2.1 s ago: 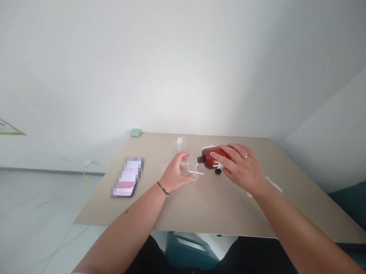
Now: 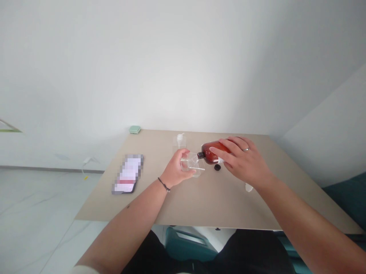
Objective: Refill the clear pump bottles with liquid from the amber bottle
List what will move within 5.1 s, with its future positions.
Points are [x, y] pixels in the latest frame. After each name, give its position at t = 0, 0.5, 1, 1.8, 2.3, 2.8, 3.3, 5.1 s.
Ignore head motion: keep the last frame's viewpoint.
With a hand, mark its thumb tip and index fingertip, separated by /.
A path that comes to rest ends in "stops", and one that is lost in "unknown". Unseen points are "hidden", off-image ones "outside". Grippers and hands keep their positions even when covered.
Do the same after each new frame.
amber bottle: [216, 152] [216, 152] [215, 152] [216, 152] [216, 152] [214, 152] [217, 147] [207, 147]
right hand: [225, 155]/[211, 149] [225, 154]/[212, 149] [226, 155]/[211, 149] [225, 154]/[212, 148] [225, 154]/[212, 148] [224, 157]/[210, 147] [214, 157]/[221, 136] [203, 153]/[214, 137]

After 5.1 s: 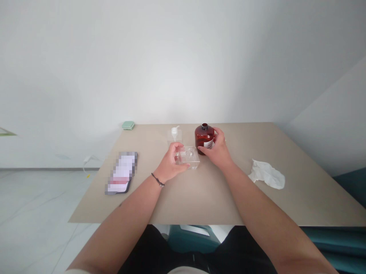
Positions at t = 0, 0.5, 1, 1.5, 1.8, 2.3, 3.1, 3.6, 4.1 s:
white pump head with tube: hidden [217, 149] [218, 147] [218, 145] [217, 144] [229, 140] [230, 156] [216, 155] [204, 148]
left hand: [189, 165]/[182, 148] [189, 167]/[184, 150] [190, 168]/[185, 151] [190, 169]/[186, 152] [191, 170]/[186, 152] stops
right hand: [200, 147]/[212, 128] [216, 143]/[219, 141] [213, 156]/[216, 159] [213, 148]/[217, 148] [213, 148]/[218, 145] [229, 146]/[234, 142] [227, 160]/[235, 159] [222, 159]/[224, 152] [212, 150]/[207, 143]

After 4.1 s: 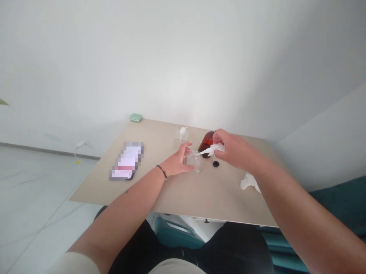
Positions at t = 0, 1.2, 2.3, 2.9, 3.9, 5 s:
white pump head with tube: [212, 149] [196, 153] [197, 154] stops
right hand: [218, 152]/[214, 146] [196, 145]/[193, 144] [196, 157]/[197, 145] [193, 160]/[197, 143] [196, 159]/[197, 144] [196, 157]/[199, 149]

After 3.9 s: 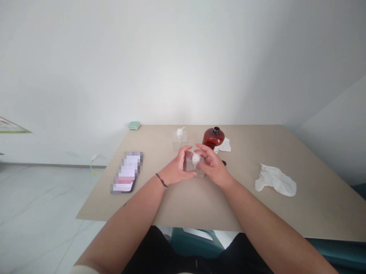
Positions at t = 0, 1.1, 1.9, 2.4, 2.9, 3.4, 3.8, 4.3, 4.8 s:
clear square pump bottle: [194, 164] [195, 165] [196, 162] [190, 159] [192, 164] [189, 162] [192, 155] [188, 159] [193, 156]
white pump head with tube: [196, 158] [197, 158] [201, 156] [193, 152] [194, 154] [190, 150] [197, 144] [193, 150] [198, 144]
crumpled white tissue: [276, 180] [276, 180] [276, 180] [267, 177] [216, 164] [201, 159] [202, 157] [199, 163] [203, 157]
left hand: [197, 175]/[192, 148] [197, 175]/[191, 147] [201, 174]/[191, 148] [193, 168]/[179, 142] [194, 173]/[181, 143] [191, 172]/[176, 141] [189, 157]/[184, 146] [198, 172]/[185, 148] [191, 163]/[183, 144]
right hand: [196, 163]/[195, 146] [195, 161]/[198, 151] [197, 160]/[202, 149] [267, 183]/[265, 174] [228, 173]/[221, 167] [196, 152]/[193, 148] [204, 152]/[201, 146] [199, 155]/[195, 149] [204, 151]/[202, 146]

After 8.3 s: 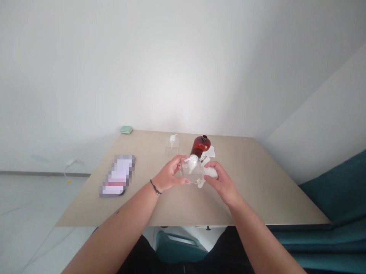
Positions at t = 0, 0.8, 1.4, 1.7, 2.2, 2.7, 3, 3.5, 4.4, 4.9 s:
clear square pump bottle: [192, 170] [157, 142] [161, 145] stops
white pump head with tube: [193, 161] [161, 134] [159, 138] [160, 138] hidden hidden hidden [161, 137] stops
crumpled white tissue: [208, 173] [226, 184] [230, 190] [230, 190] [229, 190] [230, 190] [230, 190] [235, 171] [222, 156] [224, 157]
clear square pump bottle: [172, 145] [172, 145] [172, 145] [172, 145] [172, 145] [176, 145] [180, 144] [185, 165] [185, 166] [186, 163]
white pump head with tube: [173, 138] [173, 138] [173, 138] [173, 138] [173, 138] [178, 137] [180, 134] [186, 157] [187, 161] [187, 156]
left hand: [190, 182]/[190, 159] [158, 151]/[157, 132] [157, 151]/[160, 137] [158, 151]/[160, 135] [175, 142]/[174, 120] [176, 139]/[178, 128] [181, 137]/[182, 123] [188, 159]/[190, 144] [187, 177]/[183, 150] [189, 172]/[180, 146]
right hand: [203, 176]/[205, 169] [228, 175]/[230, 179] [235, 180]/[234, 185] [234, 180]/[233, 183] [235, 180]/[234, 184] [235, 181]/[234, 184] [235, 180]/[235, 184] [234, 168]/[236, 162] [221, 153]/[220, 149] [187, 160]/[191, 157]

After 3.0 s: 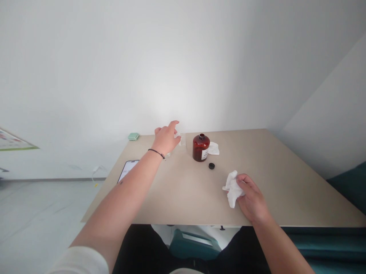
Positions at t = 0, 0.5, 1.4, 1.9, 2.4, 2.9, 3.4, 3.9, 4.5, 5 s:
crumpled white tissue: [233, 188] [241, 168] [225, 153] stops
clear square pump bottle: [179, 145] [185, 165] [188, 167] stops
white pump head with tube: [178, 135] [185, 157] [189, 162] [188, 158] [192, 162] stops
left hand: [179, 138]/[179, 124] [187, 159]/[188, 144] [189, 176]/[183, 150] [189, 172]/[179, 147] [192, 177]/[184, 150] [191, 176]/[184, 148] [192, 175]/[186, 150] [193, 177]/[192, 156] stops
right hand: [236, 178]/[238, 182] [238, 165]/[241, 158] [224, 150]/[223, 145] [185, 160]/[189, 157] [187, 164]/[193, 161] [187, 165]/[189, 157] stops

